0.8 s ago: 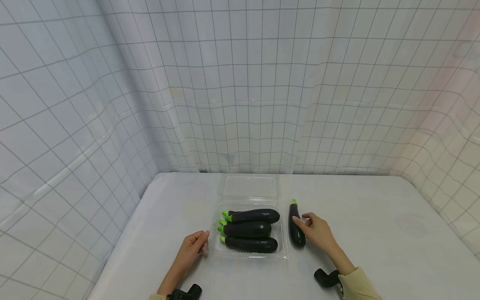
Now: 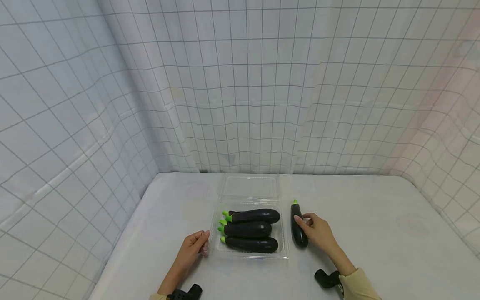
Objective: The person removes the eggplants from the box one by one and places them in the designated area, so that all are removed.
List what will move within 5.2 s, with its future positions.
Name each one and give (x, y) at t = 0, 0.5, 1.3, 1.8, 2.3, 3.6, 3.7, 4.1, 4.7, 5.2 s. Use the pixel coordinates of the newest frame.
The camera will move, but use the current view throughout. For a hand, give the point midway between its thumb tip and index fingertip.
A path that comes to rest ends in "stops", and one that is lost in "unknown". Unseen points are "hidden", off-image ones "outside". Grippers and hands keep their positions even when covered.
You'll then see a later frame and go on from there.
right hand: (291, 217) (292, 216) (289, 205) (270, 203) (247, 214) (231, 231) (231, 232) (232, 233) (232, 232) (233, 229)

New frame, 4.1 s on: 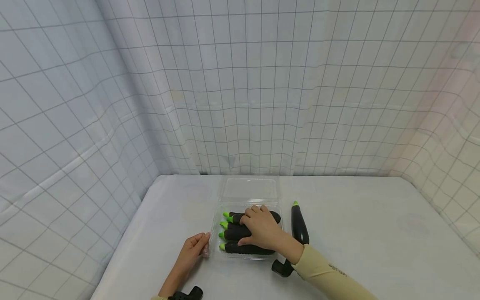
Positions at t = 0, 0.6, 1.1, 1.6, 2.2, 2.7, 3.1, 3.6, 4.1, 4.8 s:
dark purple eggplant with green stem: (245, 233) (244, 233) (243, 229) (242, 227) (243, 222) (249, 213) (257, 208) (276, 204) (290, 204) (307, 210)
right hand: (232, 235) (232, 233) (233, 230) (233, 228) (234, 224) (239, 216) (247, 208) (268, 199) (283, 198) (298, 203)

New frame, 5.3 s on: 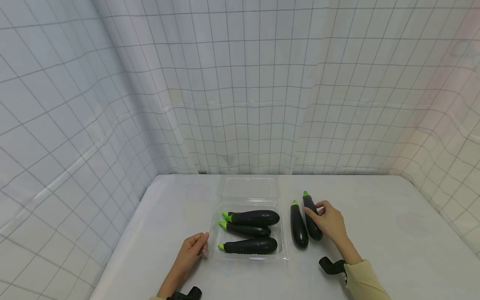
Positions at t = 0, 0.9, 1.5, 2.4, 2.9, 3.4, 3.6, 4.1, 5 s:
right hand: (303, 208) (302, 213) (302, 213) (304, 206) (290, 201) (261, 202) (252, 206) (242, 214) (240, 220)

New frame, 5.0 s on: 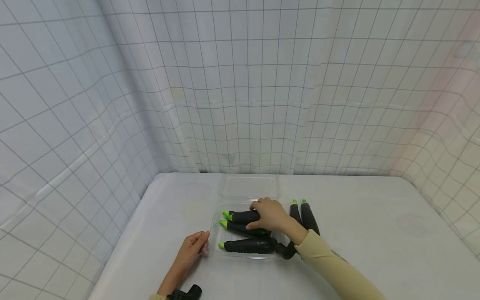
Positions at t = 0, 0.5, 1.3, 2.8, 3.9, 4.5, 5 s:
dark purple eggplant with green stem: (251, 217) (250, 217) (251, 213) (253, 212) (280, 203) (301, 201) (313, 203)
right hand: (241, 219) (241, 219) (240, 216) (241, 214) (269, 197) (291, 194) (304, 194)

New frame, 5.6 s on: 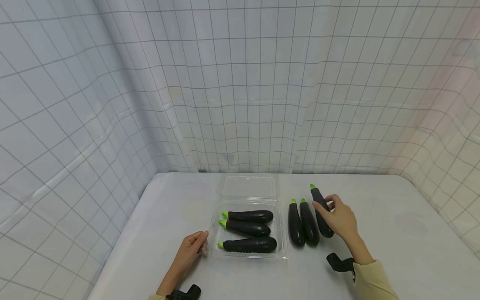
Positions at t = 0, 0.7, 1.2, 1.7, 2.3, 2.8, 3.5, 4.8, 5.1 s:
dark purple eggplant with green stem: (322, 212) (323, 221) (323, 224) (322, 225) (323, 225) stops
right hand: (312, 202) (313, 211) (312, 214) (312, 215) (313, 214) (314, 215) (314, 212) (272, 202) (258, 209)

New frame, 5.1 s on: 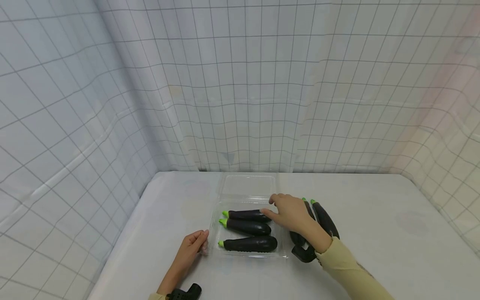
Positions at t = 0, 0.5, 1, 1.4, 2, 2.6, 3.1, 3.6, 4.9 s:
right hand: (259, 208) (244, 222) (241, 226) (241, 228) (241, 231) (242, 230) (242, 228) (241, 226) (237, 222)

